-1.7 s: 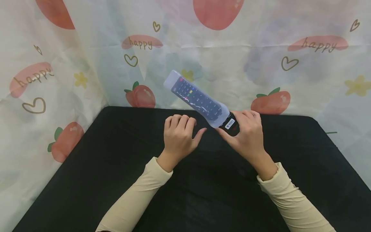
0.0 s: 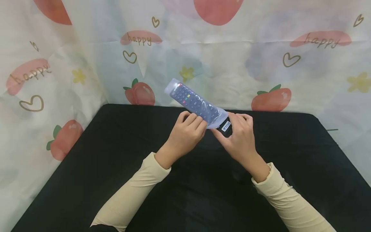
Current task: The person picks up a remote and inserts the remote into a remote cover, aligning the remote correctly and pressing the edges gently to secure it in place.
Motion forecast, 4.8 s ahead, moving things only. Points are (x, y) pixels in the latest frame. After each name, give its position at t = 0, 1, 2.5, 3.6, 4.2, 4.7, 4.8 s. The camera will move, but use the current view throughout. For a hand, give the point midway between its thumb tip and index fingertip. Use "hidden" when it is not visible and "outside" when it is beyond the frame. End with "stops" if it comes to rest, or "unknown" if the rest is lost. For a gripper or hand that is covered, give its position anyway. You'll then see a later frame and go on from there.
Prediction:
black remote control: (203, 110) (203, 125) (204, 110) (204, 108) (202, 101) (203, 104) (202, 106)
translucent silicone remote cover: (196, 104) (192, 123) (193, 100) (193, 98) (193, 91) (193, 95) (192, 96)
right hand: (224, 122) (237, 123) (227, 123) (225, 122) (221, 122) (225, 123) (225, 122)

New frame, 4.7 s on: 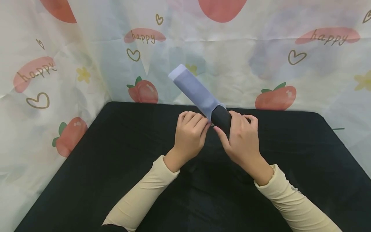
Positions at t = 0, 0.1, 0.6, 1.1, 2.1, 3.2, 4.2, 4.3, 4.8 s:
black remote control: (206, 102) (206, 104) (205, 104) (208, 119) (211, 136) (207, 139) (217, 124) (216, 126) (218, 131)
translucent silicone remote cover: (197, 93) (196, 94) (193, 93) (197, 116) (197, 134) (196, 137) (204, 127) (204, 129) (207, 133)
left hand: (215, 122) (215, 123) (216, 126) (197, 110) (192, 130) (199, 132) (200, 130) (200, 131) (199, 135)
right hand: (229, 121) (229, 120) (228, 119) (238, 127) (238, 138) (231, 142) (244, 131) (245, 132) (251, 136)

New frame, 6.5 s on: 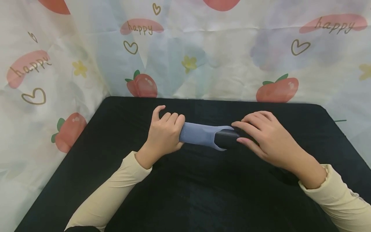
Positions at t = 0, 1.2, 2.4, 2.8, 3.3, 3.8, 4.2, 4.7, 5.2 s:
black remote control: (207, 135) (203, 137) (204, 129) (205, 129) (204, 140) (202, 141) (203, 141) (198, 130) (201, 135)
left hand: (188, 125) (196, 135) (202, 130) (200, 131) (198, 130) (196, 132) (208, 138) (205, 130) (208, 135)
right hand: (240, 134) (231, 137) (233, 136) (242, 135) (242, 130) (238, 137) (239, 136) (243, 142) (242, 145)

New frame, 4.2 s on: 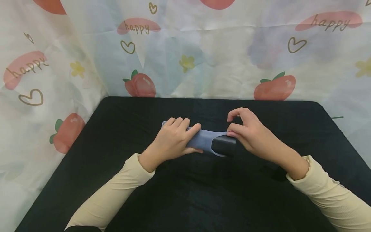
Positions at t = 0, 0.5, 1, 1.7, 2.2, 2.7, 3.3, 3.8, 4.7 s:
black remote control: (201, 140) (195, 129) (199, 134) (192, 136) (187, 137) (189, 136) (190, 140) (192, 153) (191, 146)
translucent silicone remote cover: (197, 139) (192, 129) (196, 134) (190, 136) (185, 137) (187, 136) (189, 140) (190, 153) (191, 146)
left hand: (205, 136) (203, 128) (205, 133) (199, 137) (195, 138) (195, 137) (197, 141) (199, 153) (199, 148)
right hand: (236, 134) (239, 140) (239, 142) (229, 148) (226, 146) (223, 149) (228, 157) (234, 162) (235, 161)

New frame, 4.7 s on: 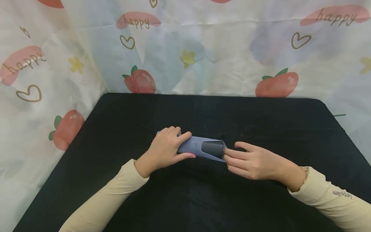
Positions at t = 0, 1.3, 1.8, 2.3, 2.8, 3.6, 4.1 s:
black remote control: (192, 144) (188, 143) (195, 141) (198, 136) (198, 134) (211, 126) (206, 117)
translucent silicone remote cover: (192, 144) (187, 143) (194, 141) (198, 136) (198, 134) (211, 126) (205, 117)
left hand: (199, 146) (199, 146) (206, 141) (211, 135) (224, 139) (195, 121) (190, 117)
right hand: (237, 160) (231, 150) (217, 142) (226, 134) (224, 137) (234, 131) (229, 119)

